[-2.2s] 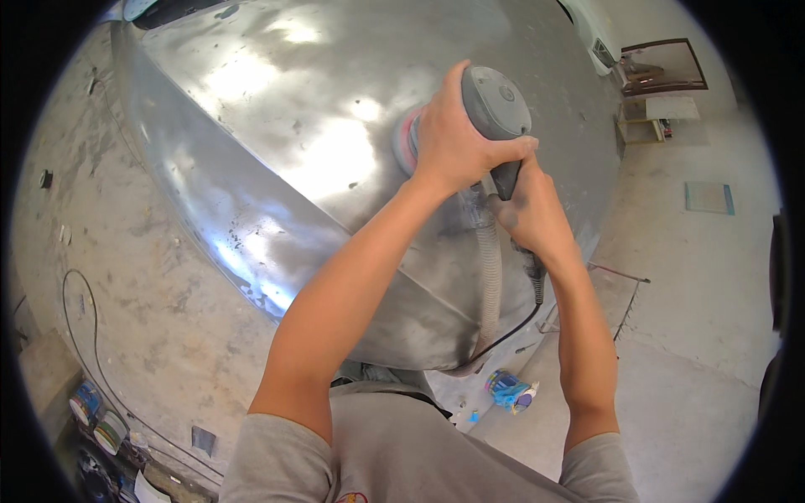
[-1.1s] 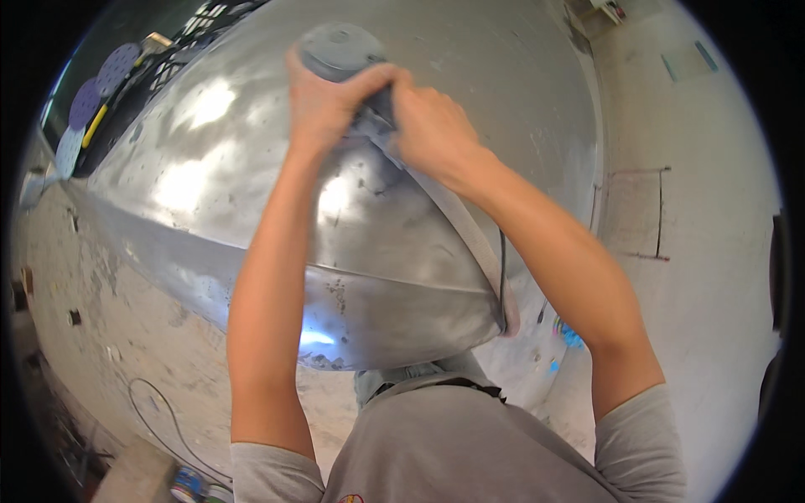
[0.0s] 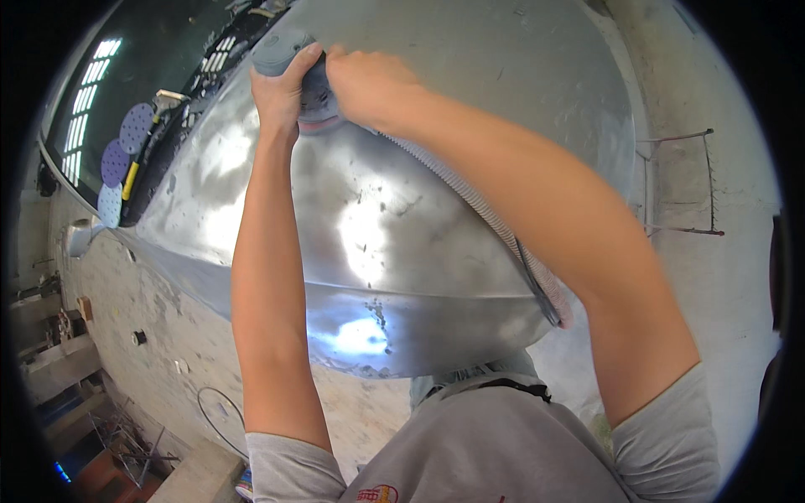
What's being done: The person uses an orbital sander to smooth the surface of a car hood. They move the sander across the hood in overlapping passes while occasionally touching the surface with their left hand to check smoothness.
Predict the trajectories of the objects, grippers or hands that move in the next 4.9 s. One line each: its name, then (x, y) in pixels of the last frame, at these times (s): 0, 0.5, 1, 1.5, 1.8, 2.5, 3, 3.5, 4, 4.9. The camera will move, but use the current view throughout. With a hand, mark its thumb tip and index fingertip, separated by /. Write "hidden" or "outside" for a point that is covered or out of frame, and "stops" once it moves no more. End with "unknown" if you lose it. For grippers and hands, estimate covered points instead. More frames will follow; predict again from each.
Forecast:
gray orbital sander: (298, 73) (413, 147) (540, 187) (433, 109) (504, 164) (476, 116) (477, 154) (475, 162) (472, 134) (471, 134)
left hand: (315, 51)/(301, 48) (467, 150)/(388, 122) (583, 210)/(519, 154) (493, 104)/(409, 90) (558, 161)/(482, 148) (404, 208)/(341, 215) (497, 273)/(453, 246) (341, 229)/(286, 248) (340, 232)/(292, 249) (365, 225)/(313, 233)
right hand: (355, 88)/(347, 70) (485, 198)/(475, 155) (562, 243)/(574, 204) (480, 150)/(484, 111) (534, 187)/(522, 150) (514, 141)/(512, 135) (514, 176)/(504, 154) (513, 177)/(504, 152) (514, 176)/(508, 153) (508, 152)/(503, 132)

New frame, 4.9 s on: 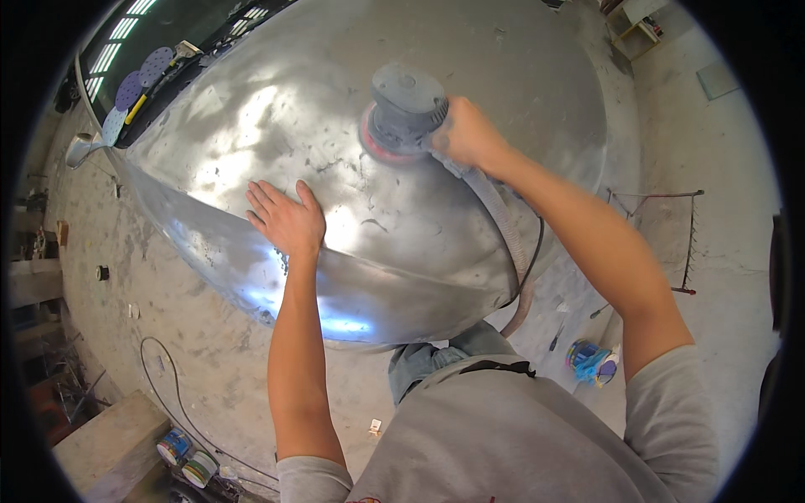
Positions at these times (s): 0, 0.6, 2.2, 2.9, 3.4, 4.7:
gray orbital sander: (402, 114) (425, 121) (460, 165) (466, 160) (426, 138) (367, 73)
left hand: (300, 184)/(256, 182) (300, 185)/(258, 181) (502, 156)/(402, 106) (512, 180)/(431, 123) (480, 149)/(394, 112) (406, 72)/(342, 60)
right hand: (434, 134)/(436, 119) (460, 151)/(458, 134) (492, 188)/(488, 146) (521, 221)/(504, 200) (498, 190)/(474, 148) (423, 118)/(416, 82)

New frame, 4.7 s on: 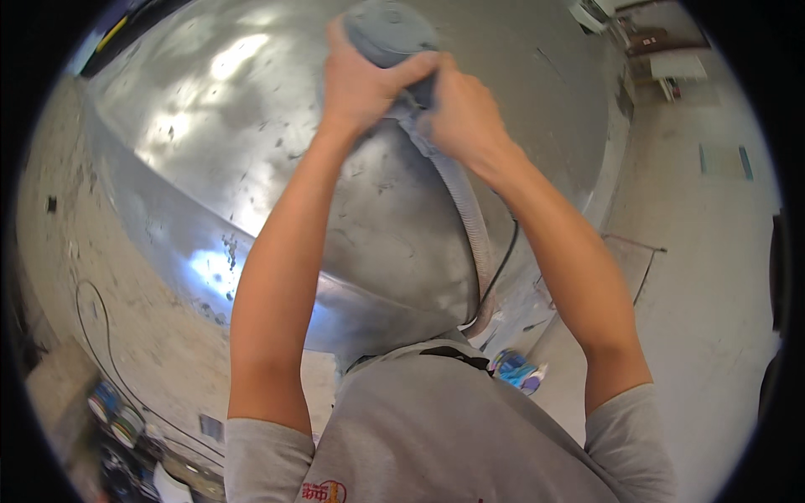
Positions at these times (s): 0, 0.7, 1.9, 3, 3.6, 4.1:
gray orbital sander: (387, 53) (368, 130) (455, 110) (453, 125) (458, 110) (432, 68)
left hand: (439, 72)/(362, 27) (413, 134)/(334, 87) (510, 145)/(444, 88) (512, 162)/(440, 103) (515, 139)/(440, 86) (489, 84)/(444, 47)
right hand: (433, 125)/(440, 81) (426, 166)/(427, 127) (499, 190)/(501, 137) (505, 195)/(487, 175) (501, 175)/(477, 151) (466, 123)/(475, 93)

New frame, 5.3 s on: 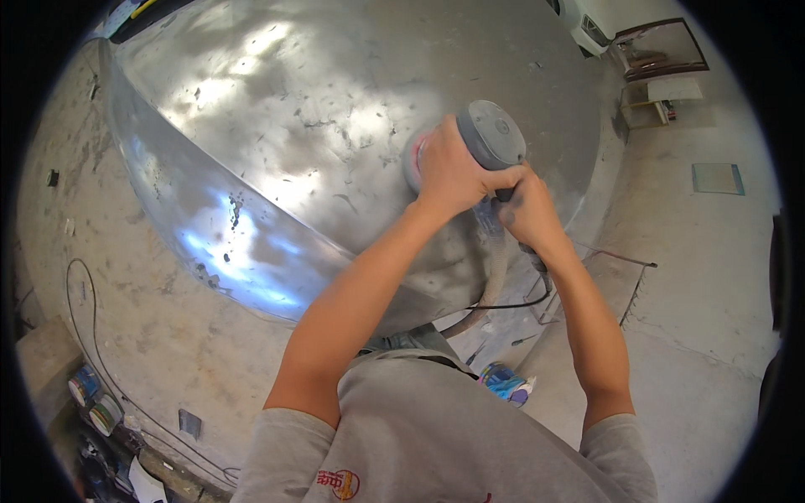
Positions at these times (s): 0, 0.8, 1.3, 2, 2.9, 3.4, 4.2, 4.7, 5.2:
gray orbital sander: (472, 146) (438, 132) (397, 21) (392, 16) (425, 43) (428, 39) (435, 33) (437, 39) (416, 33)
left hand: (523, 182)/(466, 131) (484, 163)/(434, 111) (305, 90)/(260, 65) (284, 100)/(249, 74) stops
right hand: (505, 210)/(505, 173) (452, 170)/(464, 139) (407, 41)/(422, 50) (413, 34)/(425, 43) (450, 67)/(465, 75) (452, 68)/(464, 76) (450, 61)/(463, 73) (455, 61)/(468, 74) (434, 47)/(449, 59)

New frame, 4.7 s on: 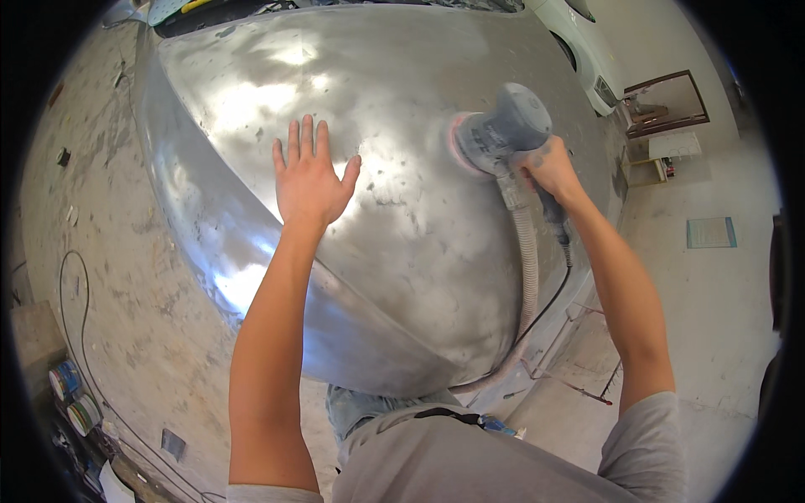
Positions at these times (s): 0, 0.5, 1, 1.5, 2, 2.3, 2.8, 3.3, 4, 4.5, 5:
gray orbital sander: (501, 130) (482, 119) (470, 111) (472, 105) (474, 74) (453, 100) (440, 75) (476, 99) (480, 148) (534, 223) (492, 260)
right hand: (513, 155)/(524, 170) (497, 137)/(508, 151) (492, 138)/(507, 151) (495, 136)/(504, 145) (482, 99)/(488, 108) (470, 127)/(479, 137) (457, 101)/(463, 110) (497, 122)/(503, 132) (504, 177)/(505, 173) (548, 245)/(548, 231) (517, 274)/(521, 257)

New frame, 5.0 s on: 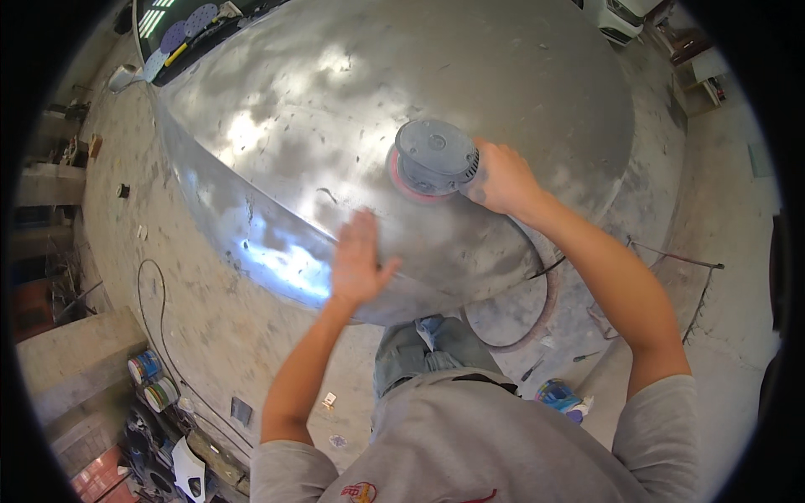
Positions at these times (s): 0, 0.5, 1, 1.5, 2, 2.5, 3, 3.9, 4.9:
gray orbital sander: (431, 161) (477, 205) (470, 203) (471, 168) (458, 151) (474, 193) (486, 222) (475, 175) (420, 59)
left hand: (398, 259)/(370, 214) (417, 248)/(376, 207) (512, 232)/(439, 162) (514, 200)/(439, 134) (502, 163)/(440, 132) (521, 192)/(462, 166) (524, 223)/(461, 198) (520, 195)/(447, 156) (464, 63)/(413, 50)
right hand: (466, 170)/(474, 153) (492, 225)/(495, 202) (490, 248)/(490, 218) (493, 216)/(503, 198) (481, 195)/(478, 179) (515, 233)/(519, 214) (514, 256)/(522, 224) (517, 226)/(517, 197) (450, 107)/(466, 80)

